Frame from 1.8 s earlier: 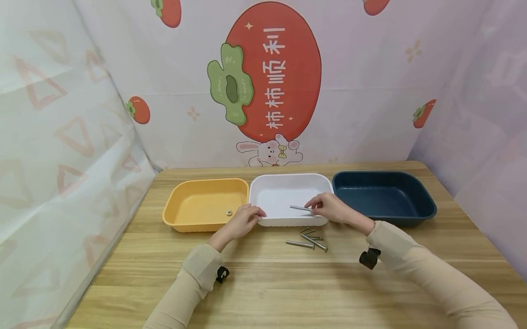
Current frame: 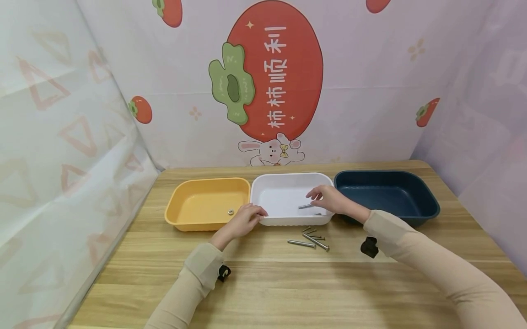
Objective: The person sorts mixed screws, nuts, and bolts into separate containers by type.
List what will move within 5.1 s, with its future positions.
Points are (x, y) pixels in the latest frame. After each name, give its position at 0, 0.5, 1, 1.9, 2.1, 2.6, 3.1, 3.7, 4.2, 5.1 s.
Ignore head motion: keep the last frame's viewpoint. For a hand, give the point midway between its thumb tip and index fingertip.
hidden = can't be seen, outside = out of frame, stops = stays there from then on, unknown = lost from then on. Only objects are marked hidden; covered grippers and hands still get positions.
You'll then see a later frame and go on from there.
right hand: (310, 202) (310, 207) (310, 214) (307, 235) (308, 238) (306, 244) (305, 245) (301, 244) stops

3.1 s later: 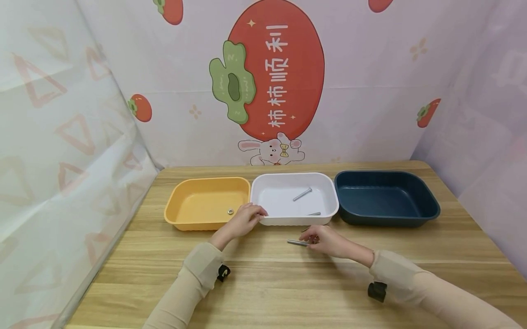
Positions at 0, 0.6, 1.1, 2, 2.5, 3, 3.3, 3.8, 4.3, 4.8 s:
long silver bolt: (301, 243) (301, 243) (301, 243) (301, 244) (301, 243) (301, 242) (301, 240) (302, 237) (303, 233) (304, 225)
right hand: (305, 245) (302, 244) (300, 244) (300, 246) (300, 245) (300, 242) (300, 241) (301, 239) (303, 236) (304, 228)

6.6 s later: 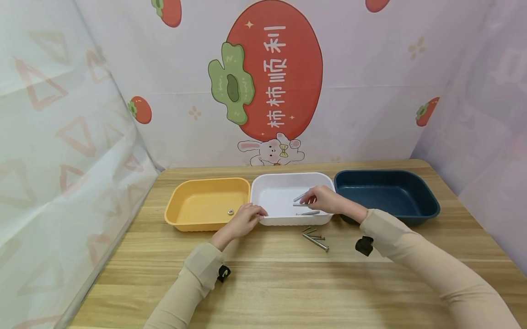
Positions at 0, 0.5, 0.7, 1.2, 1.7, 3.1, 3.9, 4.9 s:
right hand: (306, 206) (304, 204) (304, 203) (307, 199) (309, 206) (316, 235) (318, 243) (317, 246)

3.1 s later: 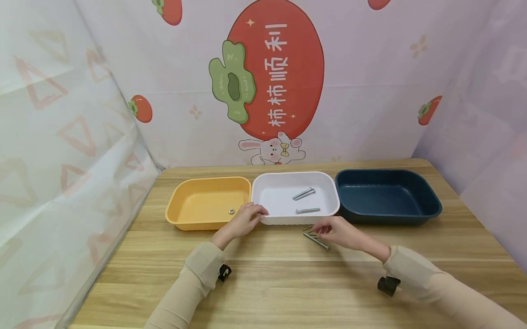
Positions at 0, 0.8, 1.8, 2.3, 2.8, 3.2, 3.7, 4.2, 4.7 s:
right hand: (317, 235) (319, 242) (319, 245) (319, 246) (318, 246) (319, 245) (320, 243) (321, 240) (322, 236)

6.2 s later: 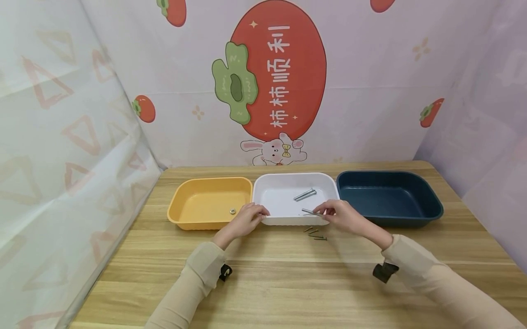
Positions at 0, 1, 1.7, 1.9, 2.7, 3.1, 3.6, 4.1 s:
long silver bolt: (314, 213) (312, 203) (309, 199) (309, 199) (313, 210) stops
left hand: (267, 218) (267, 218) (267, 218) (266, 218) (268, 216) (280, 217) (298, 226) (312, 233)
right hand: (320, 216) (316, 205) (312, 200) (312, 200) (320, 203) (331, 204) (350, 204) (371, 208)

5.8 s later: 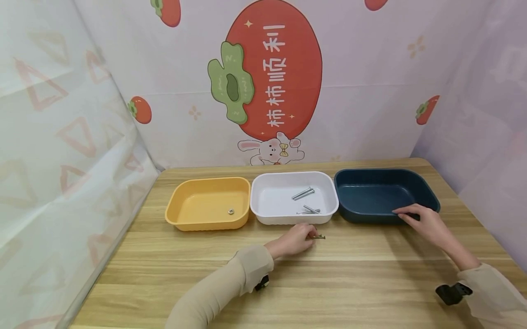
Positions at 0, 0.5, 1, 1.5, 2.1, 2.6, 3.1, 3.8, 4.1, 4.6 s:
small dark screw: (319, 238) (321, 238) (322, 243) (322, 244) (329, 241) (336, 236) (345, 229) (357, 220) (361, 215) (364, 210)
left hand: (317, 240) (318, 240) (321, 244) (320, 245) (328, 242) (334, 237) (343, 230) (356, 222) (359, 218) (363, 212)

